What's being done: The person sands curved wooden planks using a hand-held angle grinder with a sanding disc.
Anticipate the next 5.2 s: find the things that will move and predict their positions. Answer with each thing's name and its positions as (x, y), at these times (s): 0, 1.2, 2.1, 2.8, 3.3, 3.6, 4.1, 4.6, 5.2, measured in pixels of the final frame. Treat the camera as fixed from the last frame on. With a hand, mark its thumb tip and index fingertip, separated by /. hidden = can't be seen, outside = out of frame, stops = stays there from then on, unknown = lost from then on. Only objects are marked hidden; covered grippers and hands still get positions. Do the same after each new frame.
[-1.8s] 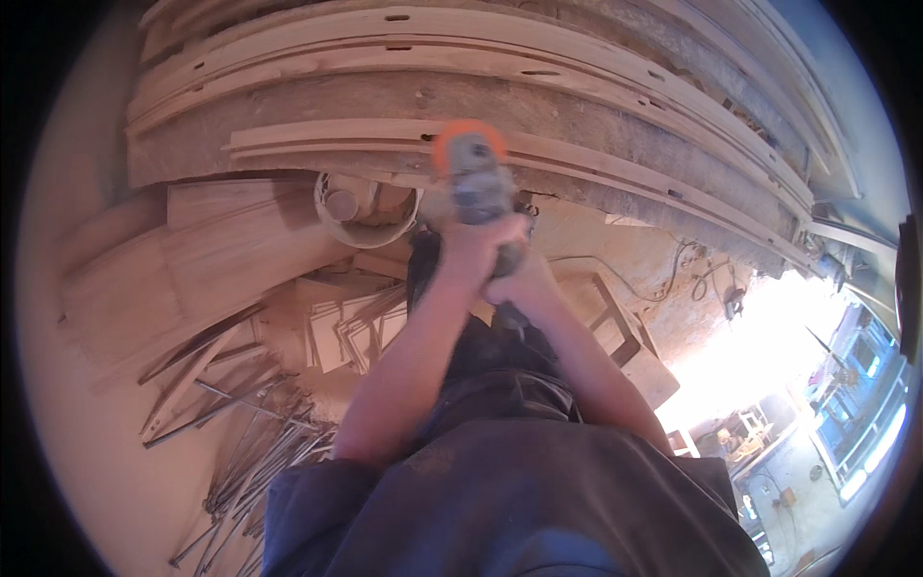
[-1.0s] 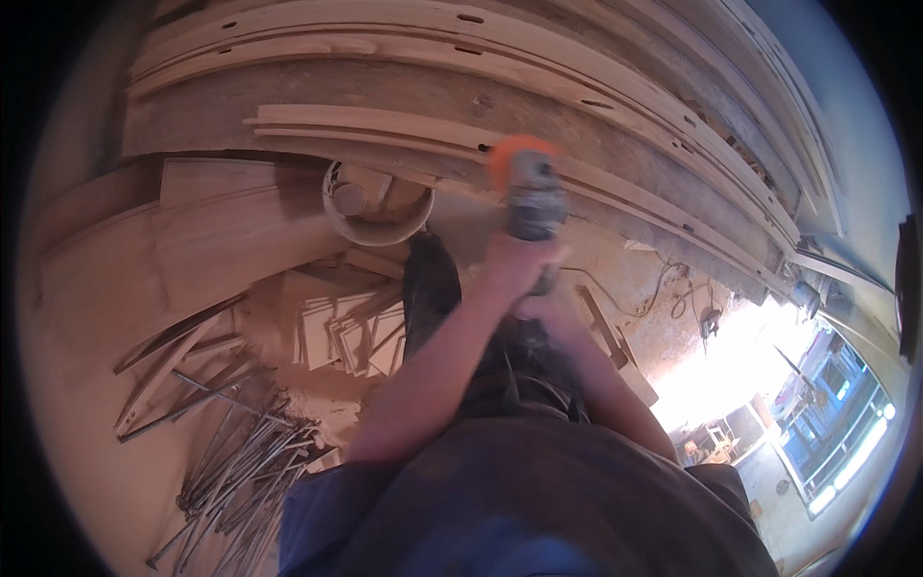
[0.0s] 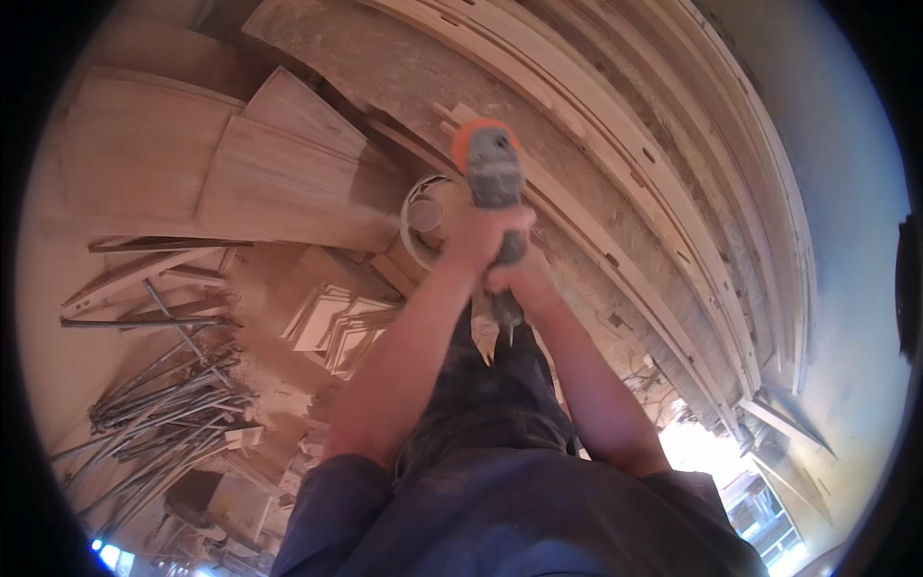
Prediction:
angle grinder with orange sanding disc: (495, 188) (559, 260) (675, 385) (658, 426) (646, 358) (597, 266) (418, 115) (430, 119) (528, 221)
long grooved wooden plank: (594, 238) (594, 238) (594, 238) (613, 256) (599, 247) stops
left hand: (522, 211)/(517, 220) (578, 288)/(570, 293) (661, 364)/(665, 340) (611, 256)/(617, 233) (630, 370)/(623, 360) (610, 300)/(600, 295) (457, 130)/(457, 145) (458, 120)/(457, 133) (554, 235)/(548, 242)
right hand: (483, 277)/(485, 241) (532, 337)/(545, 293) (645, 408)/(645, 399) (631, 442)/(632, 434) (610, 401)/(609, 385) (559, 341)/(563, 308) (422, 204)/(432, 164) (424, 203)/(432, 178) (509, 301)/(511, 277)

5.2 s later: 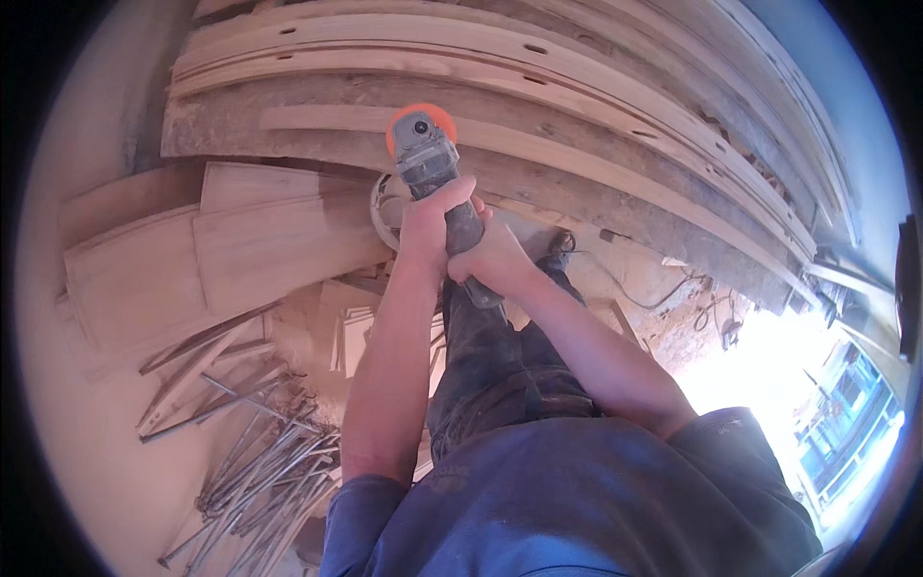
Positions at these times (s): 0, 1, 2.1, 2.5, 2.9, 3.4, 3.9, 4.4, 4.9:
angle grinder with orange sanding disc: (437, 182) (619, 231) (623, 233) (461, 169) (303, 141) (300, 144) (525, 195) (716, 271) (631, 230)
left hand: (466, 182)/(469, 192) (648, 254)/(640, 258) (641, 261)/(633, 258) (495, 184)/(494, 191) (327, 133)/(338, 145) (318, 134)/(329, 145) (553, 203)/(549, 206) (722, 291)/(712, 288) (656, 236)/(650, 236)
right hand: (453, 268)/(457, 241) (608, 313)/(608, 286) (602, 317)/(600, 293) (479, 269)/(475, 240) (339, 213)/(345, 176) (332, 219)/(339, 176) (540, 280)/(537, 244) (690, 331)/(685, 312) (638, 304)/(628, 265)

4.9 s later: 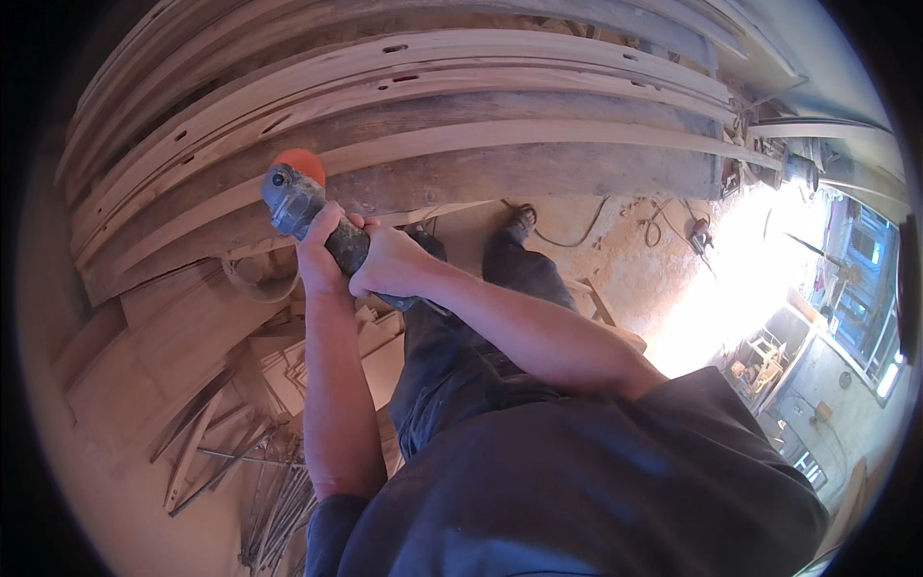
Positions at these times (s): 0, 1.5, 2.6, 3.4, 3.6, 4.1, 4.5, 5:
angle grinder with orange sanding disc: (314, 219) (658, 205) (482, 195) (658, 191) (696, 189) (754, 195) stops
left hand: (343, 208)/(348, 209) (616, 208)/(604, 187) (518, 198)/(523, 203) (679, 205)/(677, 207) (709, 205)/(706, 208) (760, 212)/(754, 214) stops
right hand: (366, 289)/(371, 244) (647, 259)/(637, 245) (523, 272)/(511, 241) (668, 256)/(652, 235) (702, 246)/(687, 228) (746, 233)/(737, 222) stops

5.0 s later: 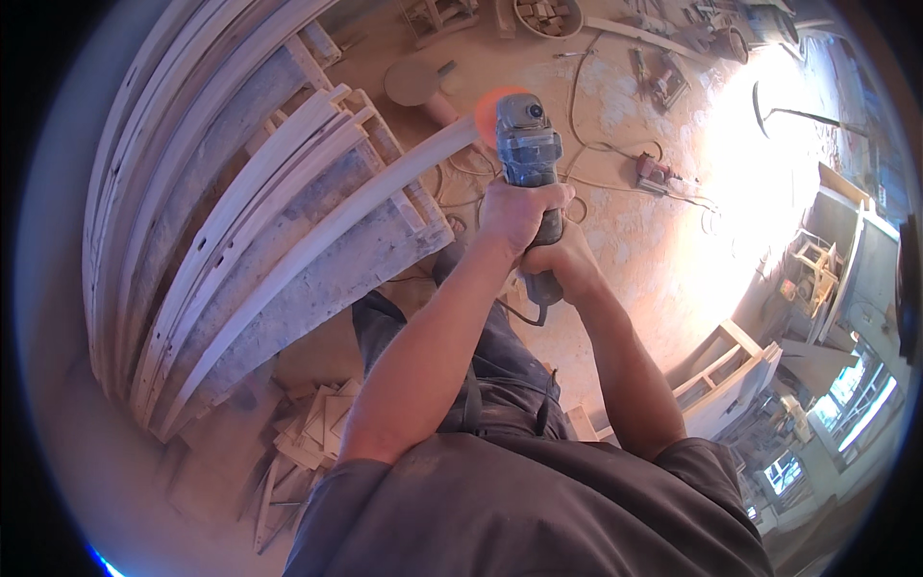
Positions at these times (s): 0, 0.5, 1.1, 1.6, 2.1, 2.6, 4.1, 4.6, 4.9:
angle grinder with orange sanding disc: (532, 167) (437, 213) (266, 329) (240, 371) (428, 221) (492, 182) (245, 475) (270, 496) (273, 489)
long grooved wooden plank: (303, 254) (303, 254) (303, 254) (303, 254) (303, 254) (303, 254) (238, 276) (274, 297) (262, 299)
left hand: (560, 191)/(551, 189) (470, 236)/(464, 237) (279, 339)/(287, 335) (250, 365)/(254, 363) (464, 241)/(461, 239) (520, 208)/(506, 211) (237, 469)/(240, 466) (260, 492)/(264, 489) (261, 487)/(265, 484)
right hand: (527, 263)/(521, 241) (456, 310)/(458, 272) (310, 387)/(310, 364) (280, 406)/(284, 375) (457, 314)/(456, 280) (503, 274)/(492, 257) (225, 336)/(211, 319) (250, 370)/(259, 353) (263, 377)/(260, 344)

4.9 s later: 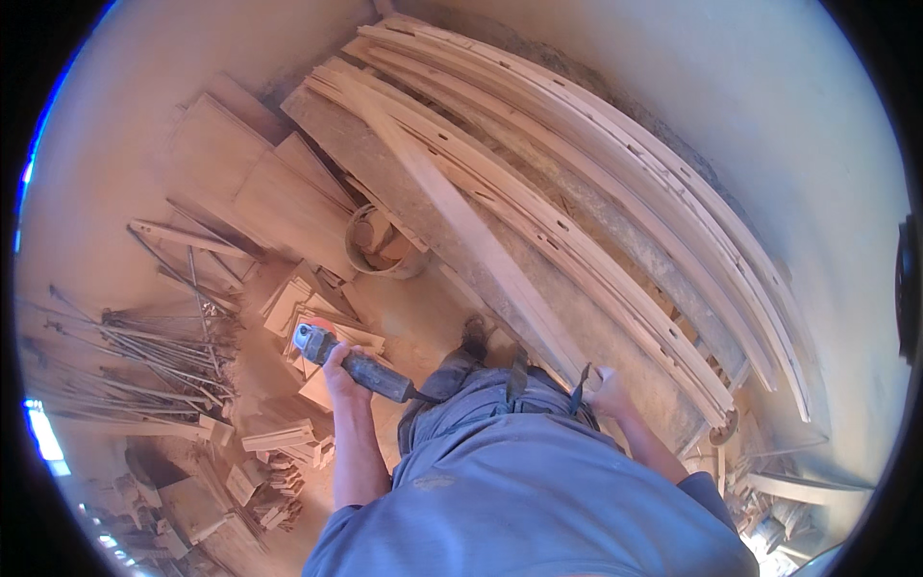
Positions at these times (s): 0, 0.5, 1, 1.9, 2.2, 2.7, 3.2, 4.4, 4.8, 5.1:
angle grinder with orange sanding disc: (346, 361) (361, 400) (342, 411) (355, 413) (353, 403) (400, 292) (617, 387) (669, 515) (679, 483) (678, 481)
long grooved wooden plank: (541, 314) (606, 238) (601, 194) (612, 203) (610, 209) (633, 193) (633, 193) (633, 193) (633, 193) hidden
long slotted wooden plank: (580, 274) (580, 274) (580, 274) (580, 274) (580, 274) (580, 274) (580, 274) (605, 332) (603, 347) (602, 348)
left hand: (343, 343)/(344, 345) (352, 383)/(355, 384) (338, 395)/(340, 397) (349, 395)/(351, 399) (353, 385)/(352, 387) (417, 287)/(423, 284) (602, 403)/(606, 388) (655, 407)/(672, 392) (645, 419)/(657, 405) (646, 418)/(657, 406)
right hand: (574, 391)/(588, 376) (625, 278)/(633, 257) (622, 213)/(624, 200) (632, 214)/(633, 196) (624, 213)/(625, 196) (482, 313)/(483, 277) (576, 412)/(592, 397) (655, 521)/(659, 512) (665, 493)/(670, 484) (664, 492)/(670, 483)

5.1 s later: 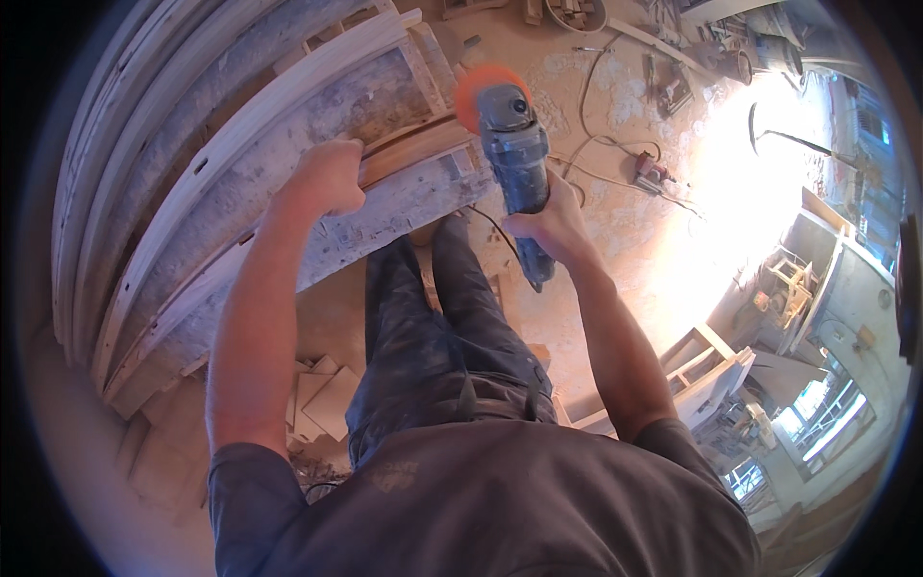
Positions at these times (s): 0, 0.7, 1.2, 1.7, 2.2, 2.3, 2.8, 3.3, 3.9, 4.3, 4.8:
angle grinder with orange sanding disc: (519, 170) (557, 182) (526, 205) (571, 236) (550, 216) (550, 214) (520, 184) (515, 191) (550, 190) (520, 155) (528, 145)
long slotted wooden plank: (228, 260) (243, 255) (258, 247) (251, 254) (246, 233) (235, 243) (235, 241) (242, 242) (248, 230) (233, 236) (232, 239)
left hand: (353, 197)/(348, 166) (355, 195)/(360, 157) (356, 196)/(365, 150) (361, 205)/(368, 175) (361, 184)/(351, 148) (357, 182)/(349, 142) (358, 174)/(350, 138) (362, 177)/(352, 136) (351, 185)/(350, 143) (347, 181)/(344, 132) (347, 182)/(347, 132)
right hand: (509, 219)/(517, 183) (539, 229)/(545, 195) (511, 256)/(517, 226) (546, 281)/(552, 253) (531, 267)/(537, 235) (531, 264)/(536, 232) (505, 233)/(513, 209) (499, 246)/(504, 218) (529, 239)/(535, 209) (519, 213)/(522, 173) (537, 195)/(534, 157)

